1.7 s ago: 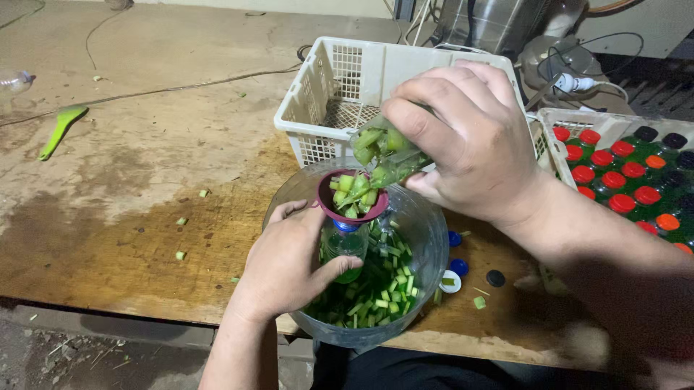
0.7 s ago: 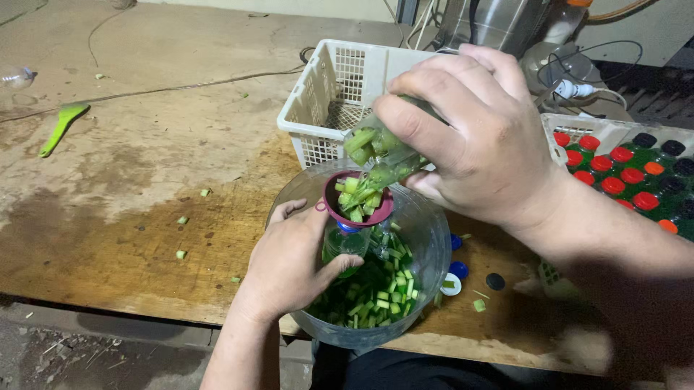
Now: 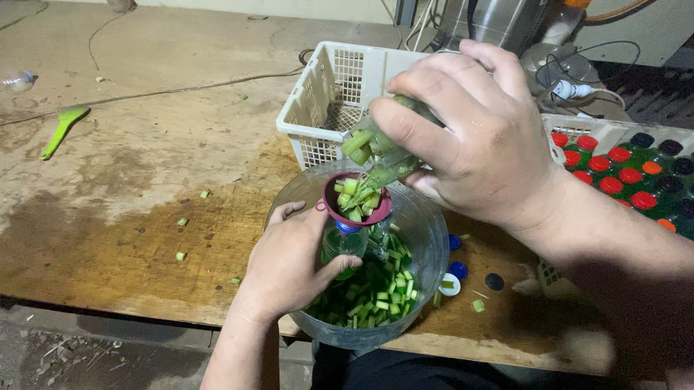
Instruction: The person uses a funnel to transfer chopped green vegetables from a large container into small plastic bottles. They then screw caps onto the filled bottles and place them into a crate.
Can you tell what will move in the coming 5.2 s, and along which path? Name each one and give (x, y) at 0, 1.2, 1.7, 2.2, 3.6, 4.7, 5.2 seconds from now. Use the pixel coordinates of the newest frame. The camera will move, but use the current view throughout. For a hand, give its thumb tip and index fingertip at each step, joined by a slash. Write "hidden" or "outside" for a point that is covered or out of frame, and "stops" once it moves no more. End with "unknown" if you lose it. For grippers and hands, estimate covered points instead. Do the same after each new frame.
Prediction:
maroon plastic funnel: (358, 200) (344, 192) (344, 190) (346, 194) (347, 193) (346, 191) (331, 178)
small plastic bottle with blue neck ring: (345, 251) (344, 247) (345, 246) (340, 249) (339, 248) (339, 247) (330, 241)
clear plastic scoop cup: (393, 141) (396, 202) (397, 207) (435, 162) (394, 127) (397, 113) (407, 163)
left hand: (358, 261)/(335, 204) (356, 257)/(338, 190) (356, 256)/(337, 191) (351, 260)/(332, 194) (351, 258)/(333, 198) (351, 258)/(333, 194) (346, 249)/(327, 182)
right hand: (399, 162)/(376, 112) (374, 237)/(397, 172) (375, 241)/(401, 177) (405, 199)/(439, 122) (395, 148)/(371, 106) (375, 139)/(349, 124) (403, 215)/(388, 122)

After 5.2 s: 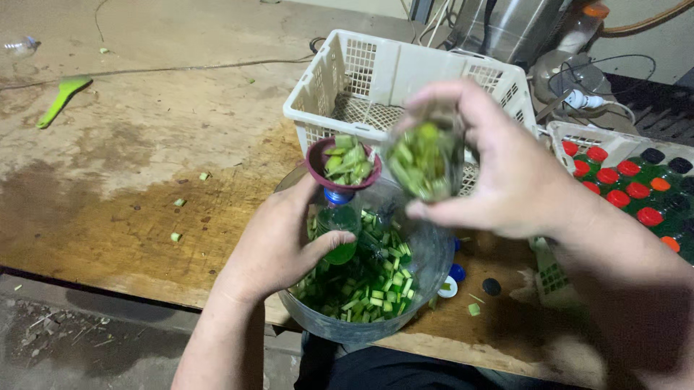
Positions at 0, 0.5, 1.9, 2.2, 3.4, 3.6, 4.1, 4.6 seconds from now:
maroon plastic funnel: (344, 166) (314, 134) (331, 130) (321, 131) (359, 170) stops
small plastic bottle with blue neck ring: (337, 231) (315, 199) (320, 189) (318, 189) (346, 229) stops
clear plastic scoop cup: (426, 155) (363, 266) (351, 298) (356, 279) (415, 124) (409, 122) (408, 114) (407, 109)
left hand: (352, 240)/(338, 169) (333, 199)/(306, 141) (338, 197)/(307, 145) (338, 198)/(306, 148) (357, 239)/(346, 170) stops
right hand: (417, 209)/(411, 111) (384, 299)/(339, 247) (375, 309)/(337, 290) (386, 293)/(337, 258) (401, 157)/(411, 84) (401, 156)/(401, 87) (408, 159)/(386, 92) (413, 160)/(385, 92)

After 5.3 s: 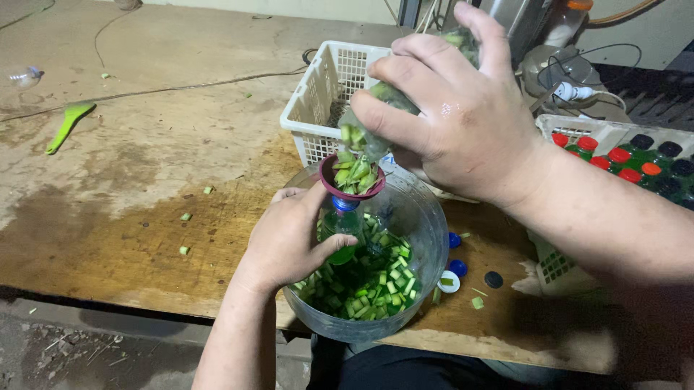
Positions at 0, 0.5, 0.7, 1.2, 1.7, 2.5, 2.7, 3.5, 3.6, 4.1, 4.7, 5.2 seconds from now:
maroon plastic funnel: (351, 178) (351, 177) (343, 172) (315, 151) (325, 147) (321, 145) (318, 143) (313, 151) (314, 151) (326, 161) (337, 167) (338, 168)
small plastic bottle with blue neck ring: (340, 233) (340, 232) (338, 228) (319, 207) (321, 199) (318, 195) (317, 195) (324, 212) (324, 214) (329, 220) stops
clear plastic scoop cup: (390, 112) (391, 115) (396, 132) (369, 264) (359, 285) (352, 302) (347, 294) (384, 212) (388, 201) (412, 135) (394, 119) (388, 123)
left hand: (354, 243)/(341, 180) (353, 242)/(340, 180) (351, 237)/(335, 173) (338, 213)/(310, 166) (337, 209)/(310, 160) (334, 205)/(306, 158) (334, 205)/(308, 164) (339, 213)/(313, 165) (339, 216)/(311, 167) (342, 227)/(321, 176) (344, 231)/(327, 185) (344, 232)/(326, 185)
right hand: (396, 127)/(370, 110) (402, 158)/(369, 103) (401, 159)/(390, 95) (393, 288)/(365, 253) (391, 304)/(394, 276) (367, 307)/(337, 291) (372, 301)/(339, 283) (402, 251)/(371, 195) (400, 241)/(378, 177) (395, 174)/(417, 103) (396, 149)/(404, 88) (397, 154)/(384, 87)

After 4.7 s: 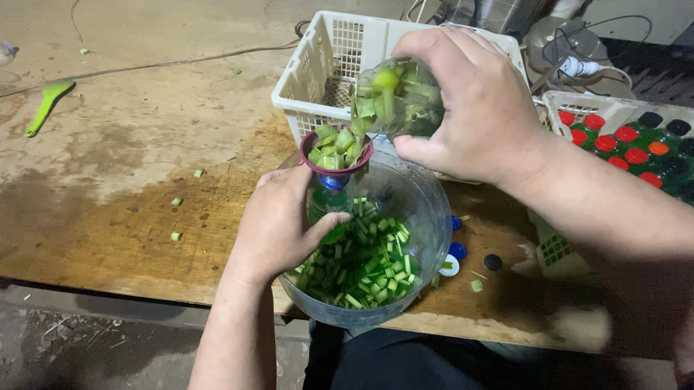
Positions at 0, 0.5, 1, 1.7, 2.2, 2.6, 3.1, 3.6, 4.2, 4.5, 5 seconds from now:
maroon plastic funnel: (336, 152) (337, 153) (337, 155) (336, 152) (336, 153) (322, 141) (320, 134) (322, 134) (332, 141) (363, 146) (340, 127)
small plastic bottle with blue neck ring: (330, 209) (331, 210) (331, 212) (330, 209) (330, 210) (324, 206) (334, 200) (334, 204) (334, 204) (363, 210) (336, 194)
clear plastic scoop cup: (399, 99) (392, 104) (389, 102) (385, 98) (384, 91) (410, 138) (381, 220) (385, 246) (369, 266) (372, 269) (361, 260)
left hand: (345, 219)/(326, 171) (345, 221)/(324, 171) (345, 219)/(323, 173) (344, 220)/(325, 165) (343, 220)/(324, 166) (337, 211)/(314, 152) (346, 209)/(325, 147) (346, 209)/(326, 153) (351, 210)/(332, 153) (373, 231)/(356, 152) (348, 202)/(326, 135)
right hand: (400, 132)/(411, 63) (402, 138)/(389, 63) (399, 136)/(382, 56) (401, 132)/(380, 58) (400, 129)/(380, 53) (397, 182)/(410, 98) (385, 254)/(376, 190) (381, 258)/(375, 222) (369, 260)/(365, 191) (365, 258)/(385, 216) (383, 270)/(396, 231)

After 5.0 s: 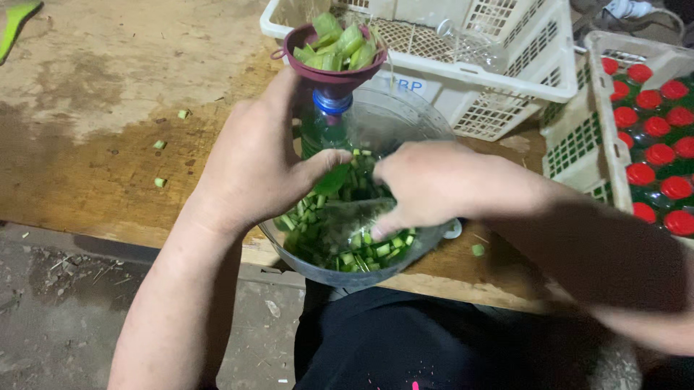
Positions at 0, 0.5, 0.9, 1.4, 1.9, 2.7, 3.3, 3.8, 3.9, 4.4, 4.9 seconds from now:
maroon plastic funnel: (334, 56) (328, 51) (331, 61) (336, 57) (335, 54) (335, 54) (330, 50) (324, 44) (319, 44) (331, 38) (316, 36)
small plastic bottle with blue neck ring: (327, 146) (322, 118) (321, 118) (325, 118) (323, 118) (324, 120) (319, 116) (311, 100) (311, 101) (316, 89) (304, 86)
clear plastic scoop cup: (356, 224) (355, 241) (362, 221) (383, 191) (377, 196) (376, 189) (379, 194) (376, 204) (375, 202) hidden hidden
left hand: (342, 158)/(316, 67) (337, 137)/(304, 62) (340, 132)/(302, 65) (341, 132)/(303, 62) (338, 135)/(299, 57) (336, 134)/(299, 64) (332, 131)/(296, 65) (326, 120)/(283, 53) (326, 118)/(281, 50) (317, 105)/(283, 55) (316, 108)/(265, 44)
right hand: (380, 237)/(397, 192) (402, 254)/(352, 202) (391, 211)/(405, 203) (430, 158)/(432, 143) (379, 174)/(393, 155) (426, 204)/(373, 159) (422, 202)/(368, 165) (391, 202)/(378, 180) (388, 201)/(377, 181) (374, 217)/(365, 200) (378, 220)/(367, 204)

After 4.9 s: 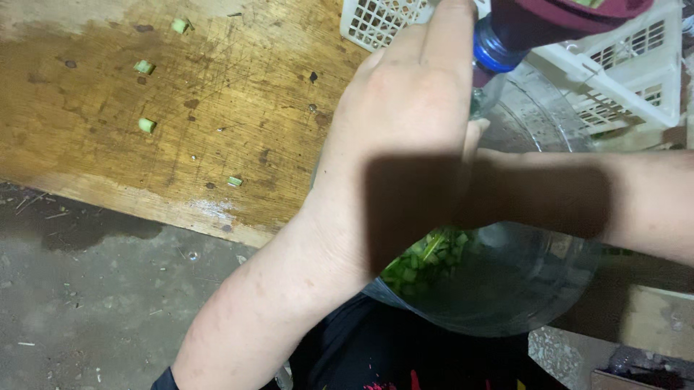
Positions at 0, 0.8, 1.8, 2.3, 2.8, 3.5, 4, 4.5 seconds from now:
maroon plastic funnel: (564, 15) (595, 7) outside (571, 65) (584, 163) (581, 171) (578, 173) (496, 78)
small plastic bottle with blue neck ring: (486, 87) (515, 79) (485, 107) (508, 208) (519, 260) (519, 257) (515, 259) (455, 195)
clear plastic scoop cup: hidden hidden (501, 214) outside outside outside outside outside
left hand: (475, 119)/outside (509, 117)/outside (509, 128)/outside (530, 218)/(551, 95) (527, 270)/(581, 157) (528, 275)/(567, 181) (525, 275)/(553, 190) (462, 218)/(442, 125)
right hand: (426, 230)/(411, 205) (421, 236)/(402, 209) (503, 254)/(482, 162) outside unknown

